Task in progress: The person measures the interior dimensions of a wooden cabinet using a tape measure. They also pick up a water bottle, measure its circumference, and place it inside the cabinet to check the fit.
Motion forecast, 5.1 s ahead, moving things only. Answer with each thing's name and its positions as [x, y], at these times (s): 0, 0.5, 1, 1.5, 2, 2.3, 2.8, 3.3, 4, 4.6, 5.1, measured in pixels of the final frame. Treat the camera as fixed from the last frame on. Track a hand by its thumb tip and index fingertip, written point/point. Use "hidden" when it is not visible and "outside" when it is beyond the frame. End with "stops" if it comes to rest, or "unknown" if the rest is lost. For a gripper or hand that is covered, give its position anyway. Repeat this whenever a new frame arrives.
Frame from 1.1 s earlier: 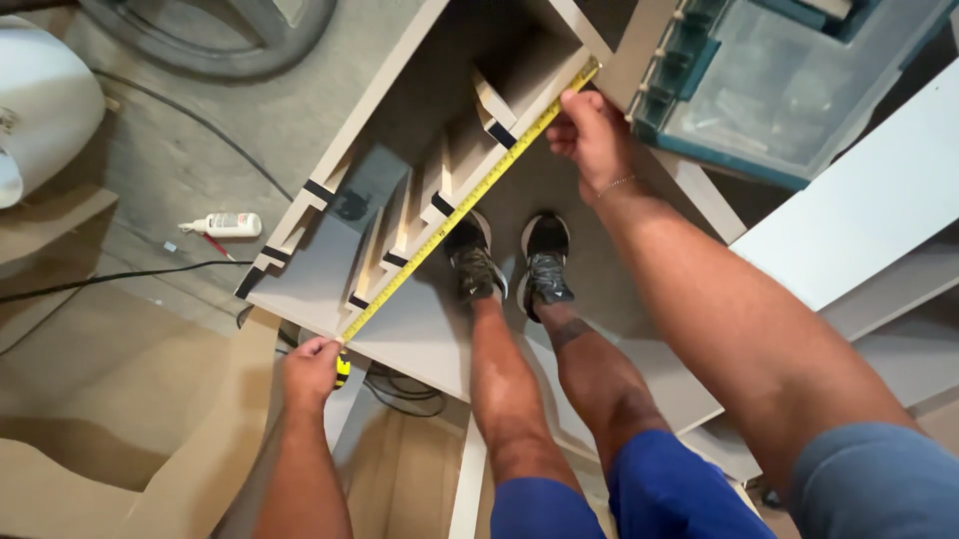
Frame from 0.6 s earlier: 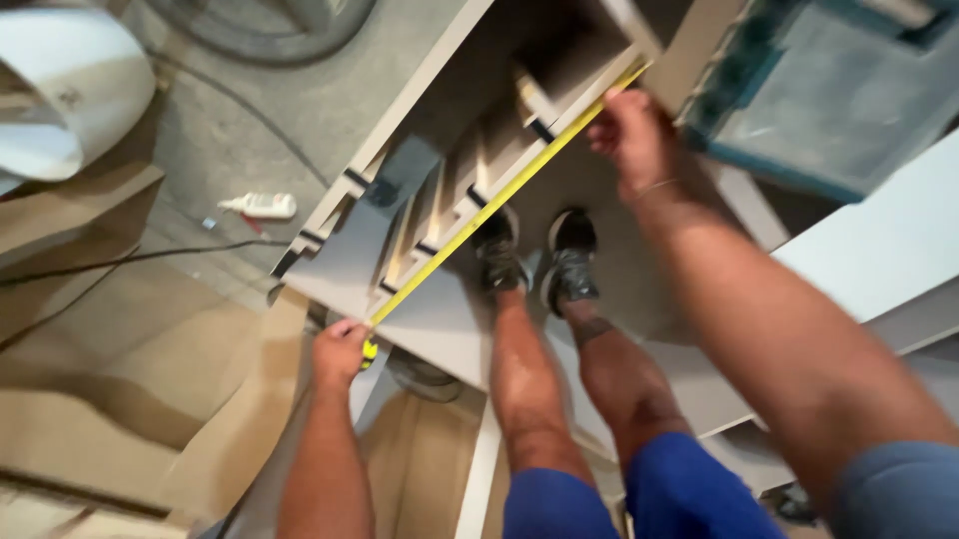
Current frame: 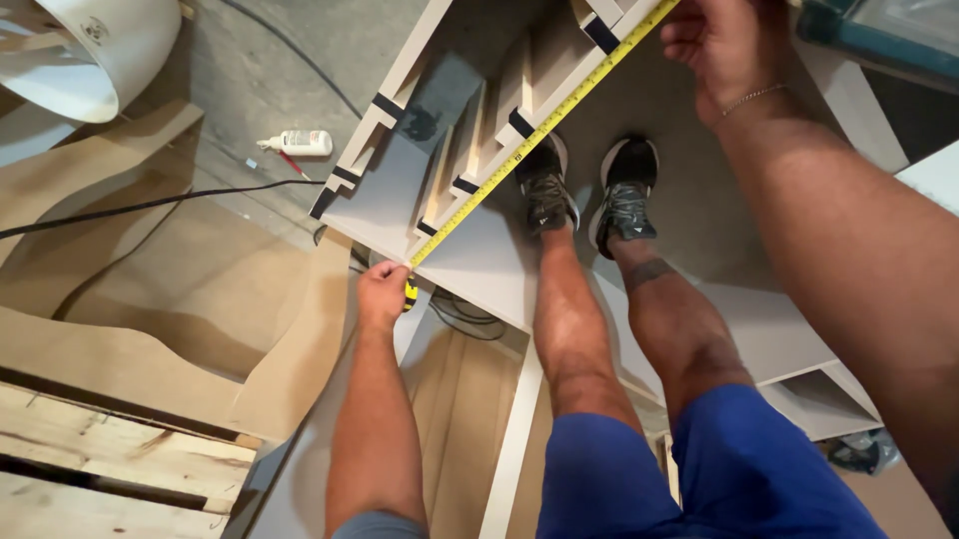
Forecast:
yellow and black tape measure: [409, 295] [409, 294] [426, 315] [472, 380] [425, 447] [338, 508] [354, 471] [145, 385] [225, 319] outside [84, 516]
left hand: [406, 270]/[411, 276] [405, 270]/[410, 279] [418, 293]/[428, 290] [478, 342]/[476, 337] [434, 411]/[436, 418] [341, 476]/[343, 487] [372, 434]/[367, 442] [168, 354]/[196, 343] [293, 306]/[275, 255] outside [119, 433]/[217, 444]
right hand: outside outside [692, 18]/[686, 38] [603, 210]/[605, 219] [858, 371]/[842, 357] outside outside outside outside outside outside

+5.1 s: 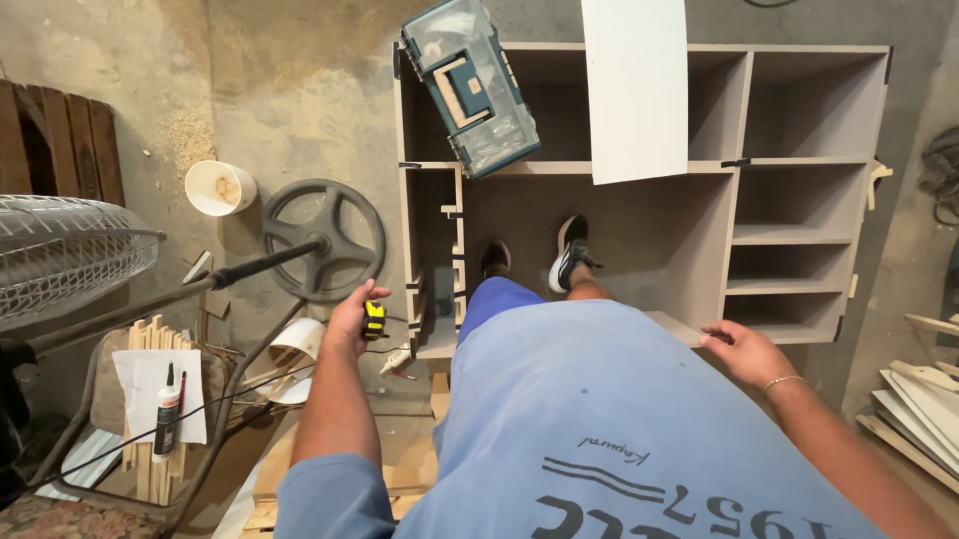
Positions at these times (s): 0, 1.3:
right hand: [704, 339]/[704, 331] [728, 310]/[724, 319]

